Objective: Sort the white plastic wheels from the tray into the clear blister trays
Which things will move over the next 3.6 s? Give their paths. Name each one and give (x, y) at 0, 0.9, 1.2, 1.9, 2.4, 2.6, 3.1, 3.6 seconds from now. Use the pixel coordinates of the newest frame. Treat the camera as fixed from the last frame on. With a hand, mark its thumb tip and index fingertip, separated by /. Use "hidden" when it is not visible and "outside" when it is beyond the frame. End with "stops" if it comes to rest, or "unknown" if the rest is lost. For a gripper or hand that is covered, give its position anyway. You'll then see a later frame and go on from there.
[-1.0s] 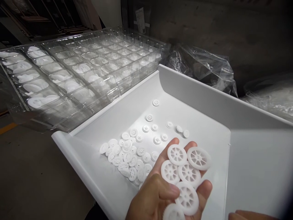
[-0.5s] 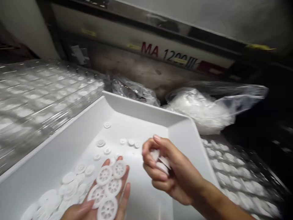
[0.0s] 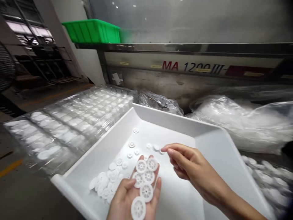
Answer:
handful of white spoked plastic wheels: (144, 183) (148, 187) (148, 188) (148, 190) stops
white spoked plastic wheel: (152, 164) (156, 169) (155, 173) (156, 172) (156, 169) (155, 172) stops
left hand: (139, 177)/(142, 162) (141, 177)/(146, 161) (139, 176)/(145, 160) (138, 178)/(146, 159) (138, 178)/(146, 159) (138, 178)/(146, 162) (135, 177)/(146, 157) (136, 178)/(145, 159)
right hand: (167, 150)/(162, 154) (157, 175)/(153, 164) (156, 179)/(154, 166) (157, 178)/(155, 168) (156, 172)/(155, 176) (155, 178)/(155, 173) (167, 182)/(155, 177) (156, 170)/(157, 175)

